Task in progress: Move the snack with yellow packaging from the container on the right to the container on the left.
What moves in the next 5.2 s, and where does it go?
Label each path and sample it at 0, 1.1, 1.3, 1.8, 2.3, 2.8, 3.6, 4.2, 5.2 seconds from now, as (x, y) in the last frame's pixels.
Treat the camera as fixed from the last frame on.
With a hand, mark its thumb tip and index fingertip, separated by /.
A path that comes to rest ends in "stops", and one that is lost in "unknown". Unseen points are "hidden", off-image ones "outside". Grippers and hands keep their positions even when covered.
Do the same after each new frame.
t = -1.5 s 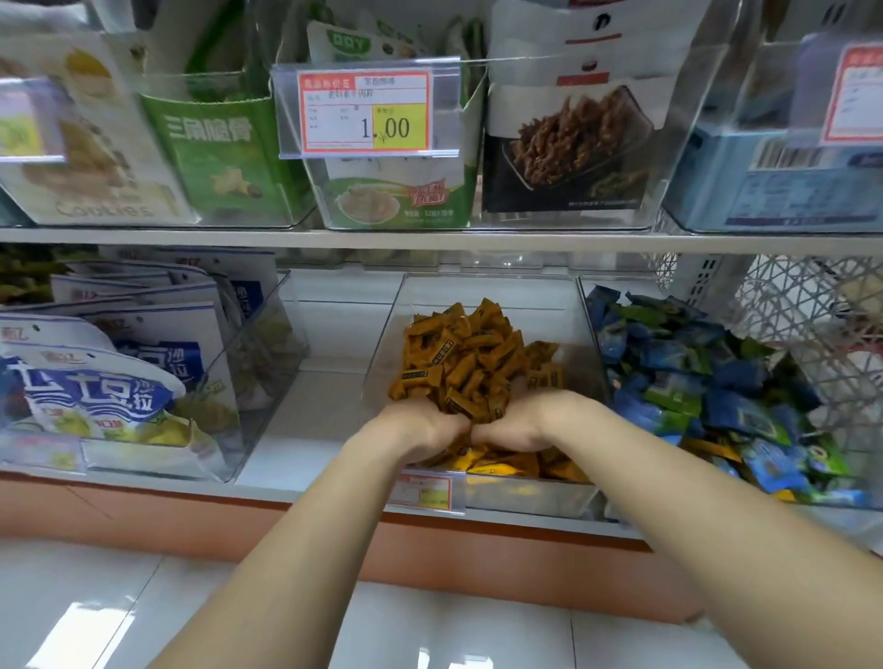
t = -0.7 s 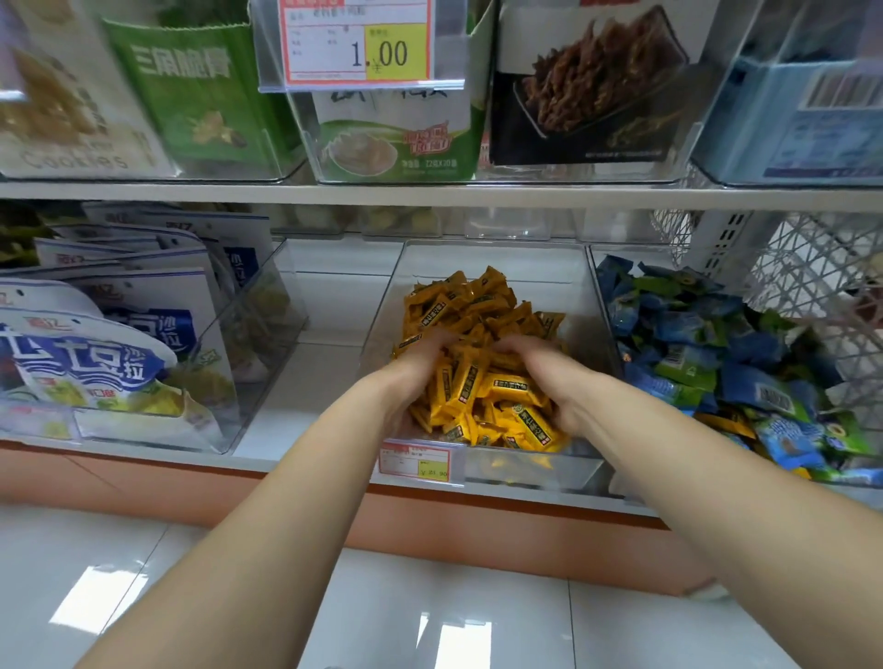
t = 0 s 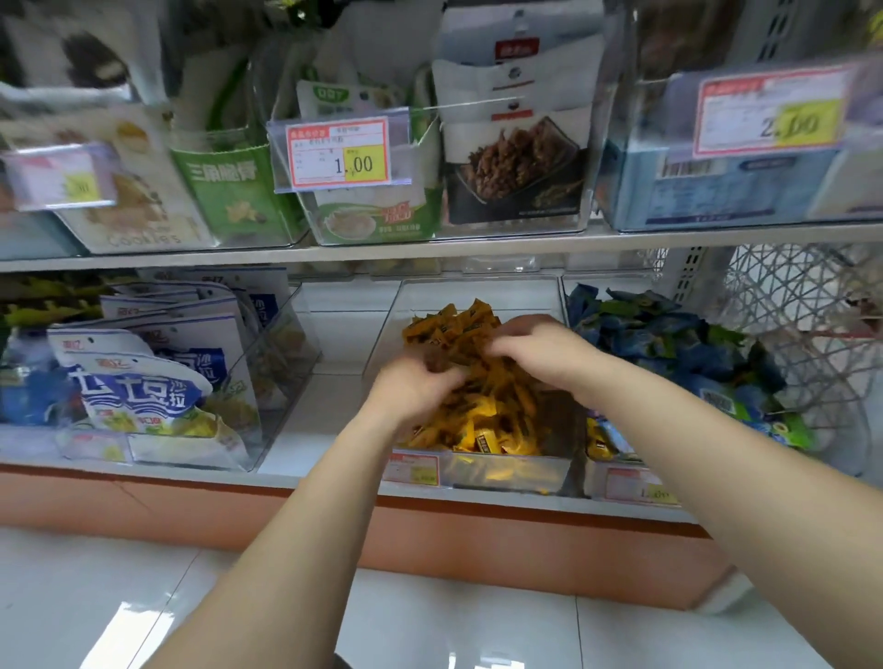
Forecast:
first handful of yellow snack packets: hidden hidden hidden (703, 415) (729, 364) (713, 376) (648, 398) (644, 394) hidden
yellow snack packet: hidden hidden hidden hidden hidden hidden (705, 414) (725, 392) hidden
left hand: (471, 366)/(458, 361) (660, 427)/(662, 389) (680, 442)/(685, 437) (666, 454)/(689, 437) (664, 449)/(683, 436) (712, 362)/(690, 354) (683, 406)/(648, 370) (670, 373)/(636, 368) (612, 370)/(600, 348)
right hand: (481, 341)/(480, 338) (708, 401)/(695, 373) (735, 393)/(725, 384) (701, 426)/(684, 402) (713, 370)/(727, 372) (723, 352)/(733, 354) (735, 420)/(742, 433) (719, 404)/(720, 381) (711, 436)/(689, 394)

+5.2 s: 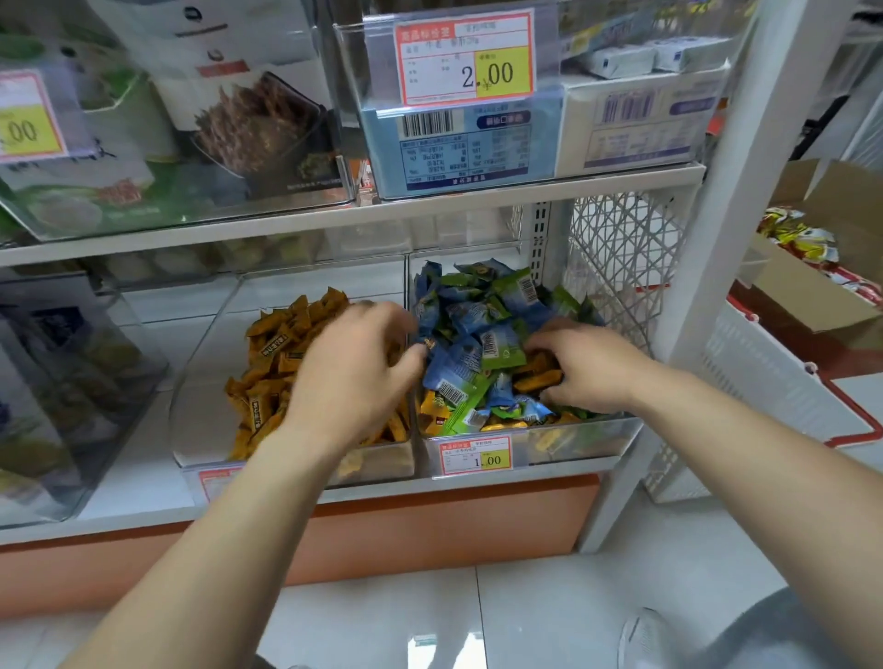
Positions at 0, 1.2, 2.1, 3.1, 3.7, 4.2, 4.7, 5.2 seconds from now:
second handful of yellow snack packets: (538, 375) (529, 386) (465, 332) hidden hidden hidden hidden hidden
third handful of yellow snack packets: hidden hidden hidden (452, 403) (437, 400) (447, 382) (450, 412) (445, 403)
left hand: (426, 347)/(417, 325) (512, 421)/(517, 391) (483, 314)/(463, 286) (430, 401)/(402, 342) (425, 403)/(402, 350) (423, 394)/(403, 351) (425, 408)/(406, 360) (427, 402)/(408, 370)
right hand: (540, 396)/(521, 359) (521, 402)/(529, 393) (481, 323)/(482, 315) (467, 384)/(449, 363) (424, 430)/(428, 398) (432, 402)/(435, 381) (459, 430)/(451, 425) (439, 430)/(453, 419)

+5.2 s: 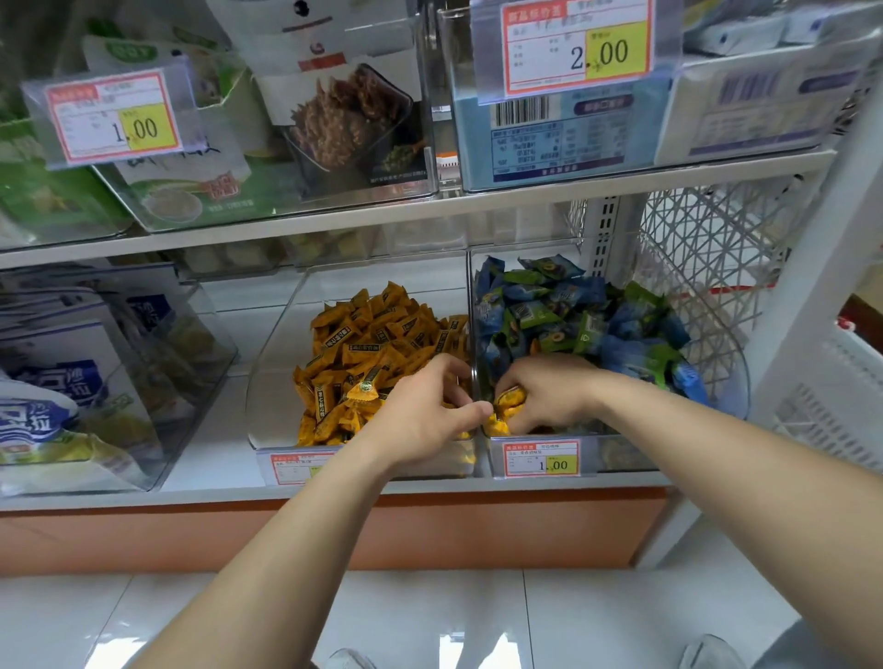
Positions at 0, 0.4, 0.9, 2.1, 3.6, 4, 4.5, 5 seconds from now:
third handful of yellow snack packets: (508, 403) (507, 344) (497, 329) hidden hidden hidden hidden hidden
fourth handful of yellow snack packets: hidden hidden hidden (550, 414) (554, 355) (490, 321) hidden hidden
left hand: (493, 401)/(472, 367) (495, 377)/(488, 328) (469, 309)/(461, 290) (548, 373)/(548, 355) (576, 376)/(551, 345) (538, 314)/(485, 302) (454, 335)/(433, 308) (553, 342)/(540, 310)
right hand: (501, 430)/(517, 420) (490, 369)/(499, 366) (513, 329)/(501, 321) (582, 402)/(557, 379) (597, 392)/(575, 368) (571, 342)/(545, 326) (554, 385)/(557, 388) (555, 302)/(552, 307)

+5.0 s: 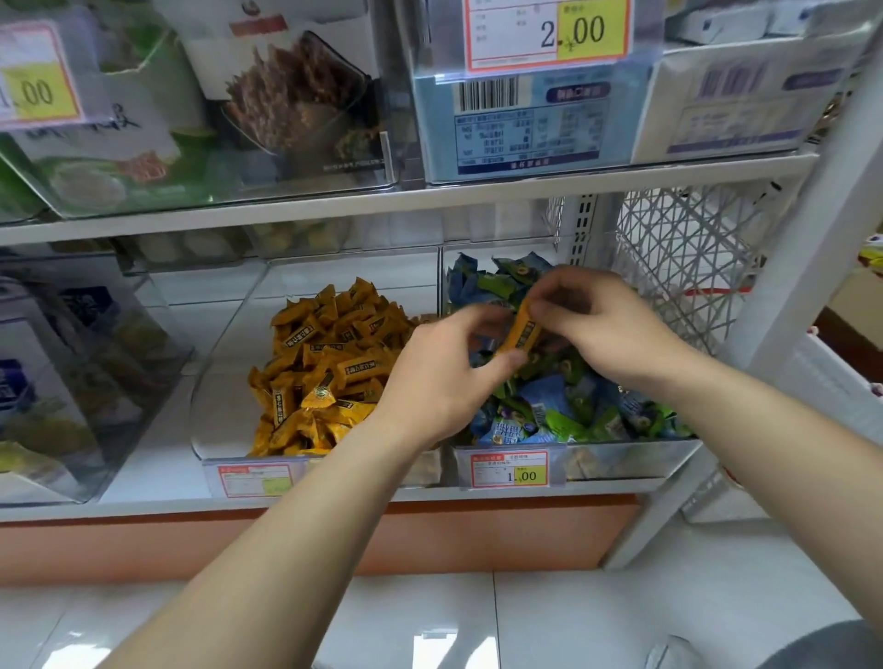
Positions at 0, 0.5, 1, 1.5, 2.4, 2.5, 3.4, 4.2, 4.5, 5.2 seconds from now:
fifth handful of yellow snack packets: hidden hidden hidden hidden hidden hidden hidden (480, 312) (446, 321) hidden
left hand: (523, 348)/(511, 313) (382, 345)/(364, 311) (544, 404)/(529, 366) (539, 407)/(505, 425) (448, 391)/(445, 385) (449, 389)/(444, 385) (448, 387)/(440, 382) (494, 332)/(477, 264) (462, 313)/(461, 272) (465, 369)/(443, 324)
right hand: (526, 305)/(523, 310) (536, 423)/(518, 390) (557, 418)/(563, 389) (536, 385)/(502, 362) (499, 363)/(504, 367) (480, 368)/(465, 338) (466, 361)/(494, 342) (478, 299)/(478, 275) (468, 289)/(447, 289) (489, 371)/(476, 341)

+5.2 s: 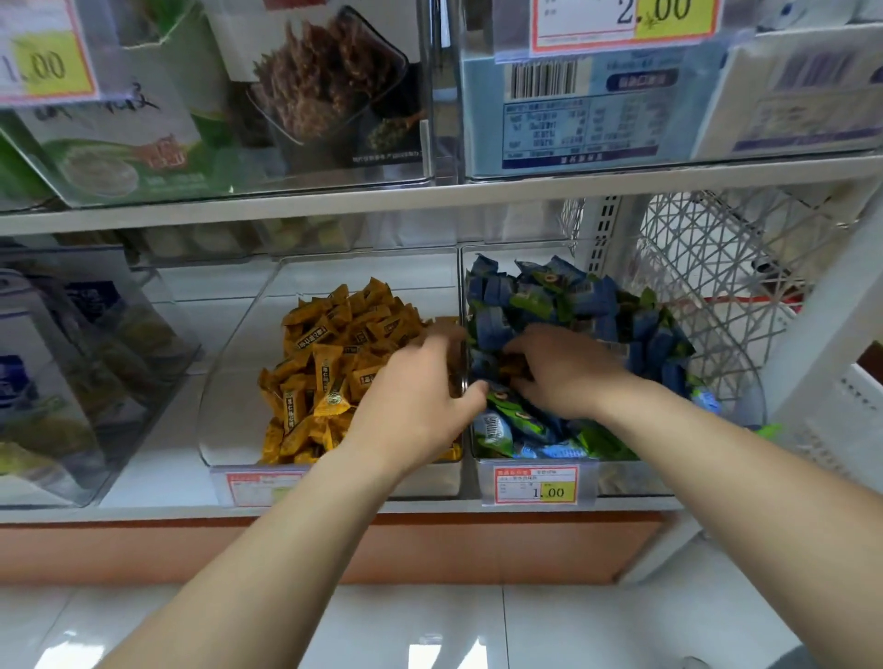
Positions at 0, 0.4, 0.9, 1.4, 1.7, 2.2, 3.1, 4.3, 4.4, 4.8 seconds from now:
left hand: (490, 377)/(465, 329) (487, 379)/(462, 326) (485, 380)/(462, 330) (484, 376)/(461, 330) (529, 375)/(528, 310) (561, 358)/(551, 266) (485, 360)/(474, 327) (476, 366)/(462, 342) stops
right hand: (510, 379)/(496, 346) (500, 370)/(507, 360) (485, 376)/(503, 369) (497, 376)/(516, 368) (522, 340)/(521, 327) (535, 326)/(532, 299) (532, 374)/(511, 367) (518, 313)/(508, 303) (477, 347)/(468, 349) (468, 396)/(469, 367)

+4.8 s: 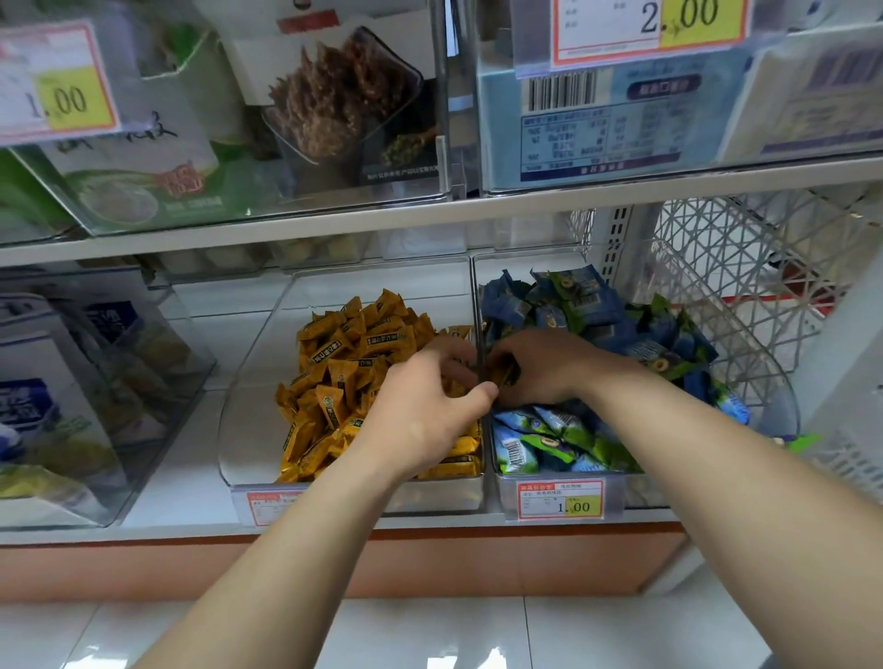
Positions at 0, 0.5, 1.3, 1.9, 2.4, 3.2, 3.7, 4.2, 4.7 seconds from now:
seventh handful of yellow snack packets: (502, 370) (497, 361) (518, 334) (519, 326) (465, 319) hidden hidden hidden hidden
yellow snack packet: hidden hidden hidden hidden hidden (501, 367) (426, 325) hidden hidden
left hand: (493, 380)/(479, 352) (493, 380)/(477, 349) (492, 369)/(477, 348) (489, 315)/(488, 300) (485, 322)/(466, 297) (495, 376)/(478, 345) (443, 334)/(420, 307) (507, 375)/(487, 344) (509, 378)/(489, 344)
right hand: (486, 407)/(485, 377) (480, 415)/(486, 375) (489, 348)/(497, 335) (517, 318)/(528, 306) (509, 308)/(501, 284) (501, 343)/(500, 349) (541, 292)/(560, 311) (502, 305)/(516, 309) (525, 388)/(545, 380)

